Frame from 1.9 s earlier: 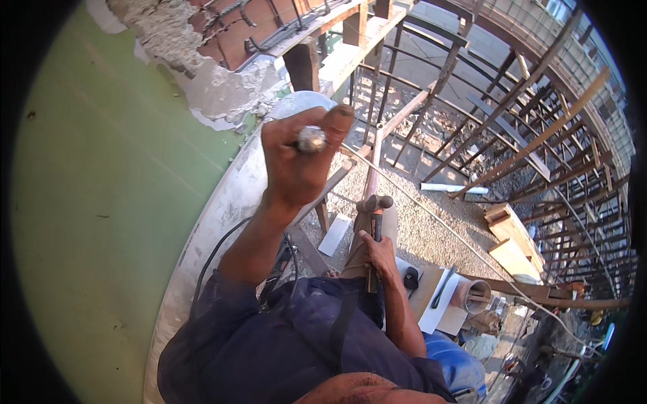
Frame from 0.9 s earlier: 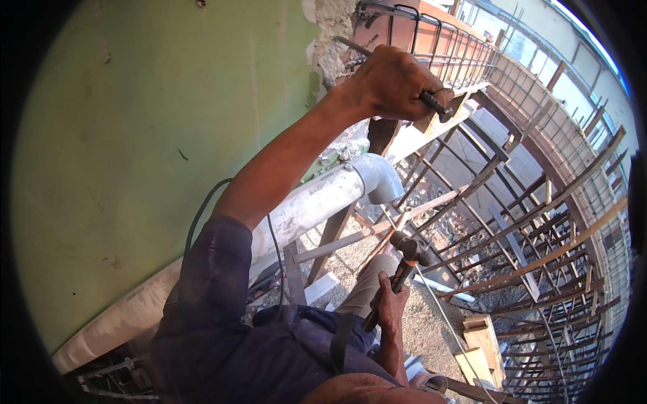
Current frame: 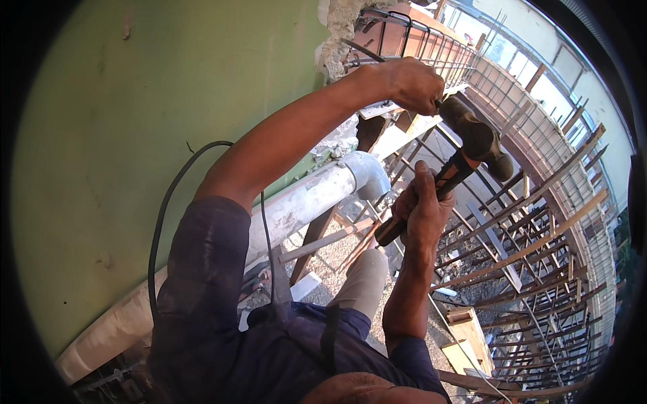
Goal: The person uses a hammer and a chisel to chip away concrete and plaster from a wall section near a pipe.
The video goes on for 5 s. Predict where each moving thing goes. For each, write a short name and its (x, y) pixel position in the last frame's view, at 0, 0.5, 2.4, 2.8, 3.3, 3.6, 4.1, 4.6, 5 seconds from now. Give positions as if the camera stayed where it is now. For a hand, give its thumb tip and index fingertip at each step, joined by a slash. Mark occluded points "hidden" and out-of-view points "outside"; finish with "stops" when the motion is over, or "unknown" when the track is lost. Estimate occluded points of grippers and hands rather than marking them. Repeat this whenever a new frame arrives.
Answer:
ball-peen hammer with black and orange handle: (455, 172) (524, 241) (507, 223) (529, 234) (565, 287) (475, 164) (554, 258) (581, 273) (508, 201)
steel chisel: (396, 73) (410, 74) (399, 72) (404, 64) (408, 51) (405, 57) (412, 56) (405, 54) (396, 57)
left hand: (434, 113)/(418, 100) (438, 99)/(424, 90) (427, 100)/(415, 88) (432, 94)/(422, 82) (452, 49)/(423, 58) (446, 58)/(417, 62) (449, 61)/(419, 64) (441, 64)/(415, 64) (429, 66)/(407, 63)
right hand: (423, 165)/(422, 196) (526, 210)/(498, 230) (494, 206)/(484, 235) (524, 209)/(506, 229) (574, 256)/(549, 277) (470, 162)/(462, 191) (558, 224)/(536, 239) (605, 263)/(582, 273) (485, 183)/(479, 204)

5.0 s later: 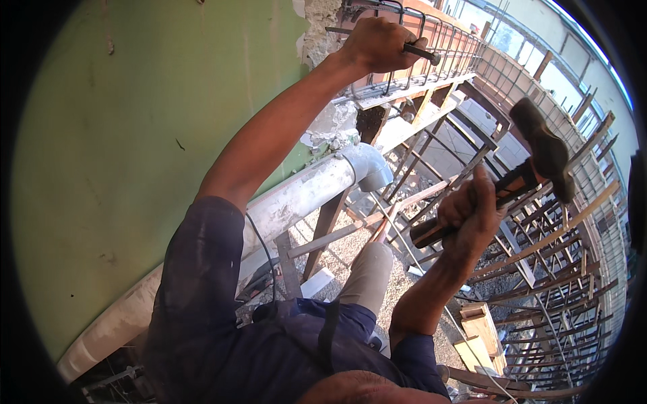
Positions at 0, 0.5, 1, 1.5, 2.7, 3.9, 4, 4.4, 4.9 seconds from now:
ball-peen hammer with black and orange handle: (508, 187) (466, 152) (439, 149) (508, 229) (517, 198) (459, 172) (458, 179) (490, 199) (437, 150)
steel chisel: (383, 41) (377, 54) (368, 63) (384, 49) (381, 51) (393, 60) (391, 56) (385, 55) (352, 42)
left hand: (418, 48)/(395, 48) (405, 65)/(393, 62) (401, 73)/(387, 68) (416, 62)/(408, 60) (401, 65)/(395, 61) (421, 76)/(408, 72) (422, 71)/(407, 69) (412, 68)/(405, 63) (376, 56)/(370, 53)
right hand: (483, 167)/(477, 191) (439, 145)/(440, 174) (413, 141)/(415, 163) (487, 200)/(476, 224) (514, 167)/(494, 189) (431, 160)/(430, 186) (435, 168)/(432, 194) (472, 182)/(462, 203) (412, 143)/(412, 164)

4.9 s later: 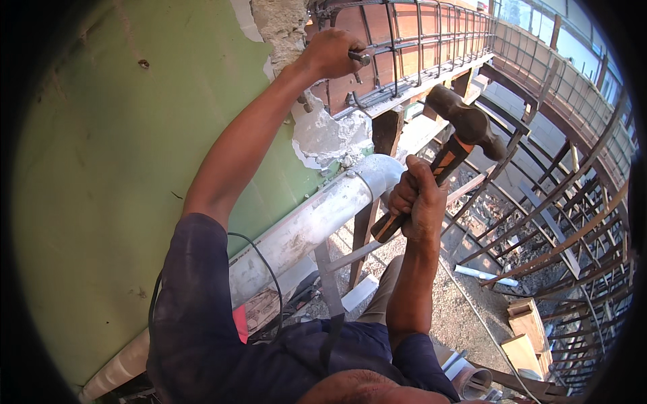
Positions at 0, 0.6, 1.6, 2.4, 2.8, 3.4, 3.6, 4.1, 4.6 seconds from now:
ball-peen hammer with black and orange handle: (446, 162) (485, 241) (432, 244) (547, 347) (490, 261) (532, 297) (502, 303) (519, 328) (543, 335)
steel chisel: (336, 50) (388, 85) (357, 123) (362, 109) (356, 110) (358, 107) (364, 108) (362, 106) (362, 100)
left hand: (365, 60)/(359, 58) (420, 96)/(410, 97) (398, 134)/(377, 133) (408, 127)/(392, 123) (390, 126)/(386, 118) (388, 126)/(382, 119) (394, 126)/(392, 117) (393, 124)/(387, 115) (390, 121)/(392, 107)
right hand: (414, 157)/(419, 183) (463, 226)/(456, 252) (403, 237)/(405, 257) (569, 319)/(535, 331) (459, 247)/(453, 270) (513, 262)/(496, 285) (496, 260)/(473, 276) (519, 277)/(488, 293) (558, 298)/(525, 311)

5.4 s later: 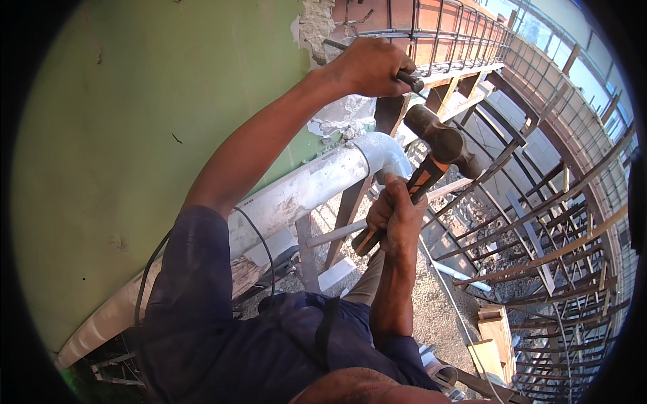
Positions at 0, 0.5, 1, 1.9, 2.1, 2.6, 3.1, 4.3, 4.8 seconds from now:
ball-peen hammer with black and orange handle: (425, 177) (444, 168) (468, 234) (385, 273) (387, 274) (391, 277) (388, 281) (390, 281) (434, 265)
steel chisel: (373, 64) (383, 67) (447, 105) (300, 62) (287, 73) (292, 151) (356, 196) (377, 122) (370, 124)
left hand: (401, 87)/(406, 73) (406, 83)/(405, 74) (477, 134)/(446, 129) (318, 79)/(318, 50) (305, 91)/(301, 69) (318, 153)/(303, 143) (376, 196)/(366, 191) (427, 138)/(401, 141) (410, 145)/(393, 144)
right hand: (397, 175)/(400, 197) (437, 169)/(426, 194) (439, 214)/(432, 236) (374, 278)/(373, 287) (375, 277)/(373, 287) (378, 281)/(377, 291) (377, 282)/(377, 293) (378, 282)/(379, 293) (411, 257)/(410, 276)

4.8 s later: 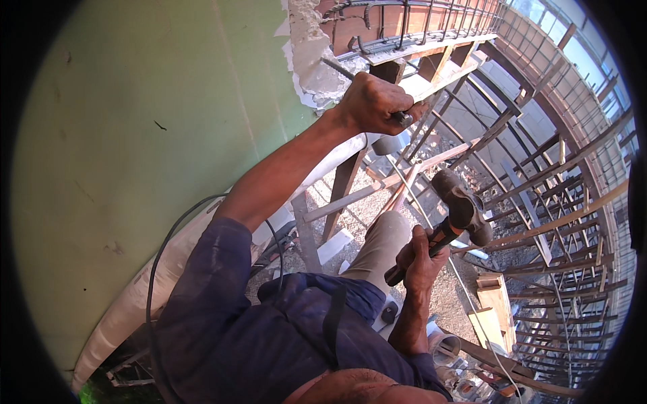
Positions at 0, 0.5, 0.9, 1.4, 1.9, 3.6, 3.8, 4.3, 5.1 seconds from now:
ball-peen hammer with black and orange handle: (442, 235) (447, 223) (526, 318) (519, 284) (460, 223) (412, 238) (410, 241) (411, 212) (468, 233)
steel chisel: (368, 91) (371, 90) (369, 86) (369, 85) (367, 91) (383, 103) (381, 103) (379, 108) (375, 95)
left hand: (412, 112)/(394, 110) (421, 107)/(396, 112) (414, 104)/(398, 103) (420, 101)/(395, 105) (415, 103)/(390, 107) (426, 132)/(407, 129) (421, 131)/(400, 128) (414, 143)/(399, 135) (418, 123)/(402, 119)
right hand: (419, 228)/(418, 248) (430, 206)/(417, 228) (539, 282)/(505, 292) (494, 235)/(470, 259) (424, 195)/(414, 217) (391, 231)/(392, 248) (389, 235)/(391, 250) (390, 205)/(391, 226) (448, 218)/(439, 243)

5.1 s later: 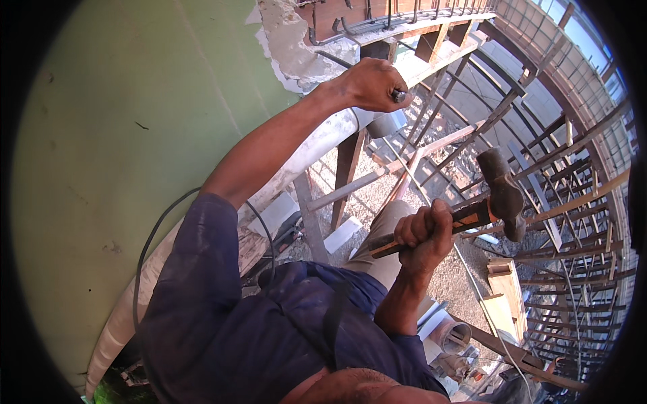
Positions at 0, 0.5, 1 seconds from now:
ball-peen hammer with black and orange handle: (467, 217) (419, 148) (493, 192)
steel chisel: (361, 74) (357, 62) (368, 59)
left hand: (409, 100)/(392, 97) (403, 73)/(392, 68) (424, 75)/(413, 73)
right hand: (445, 201)/(436, 228) (393, 141)/(403, 167) (467, 169)/(457, 204)

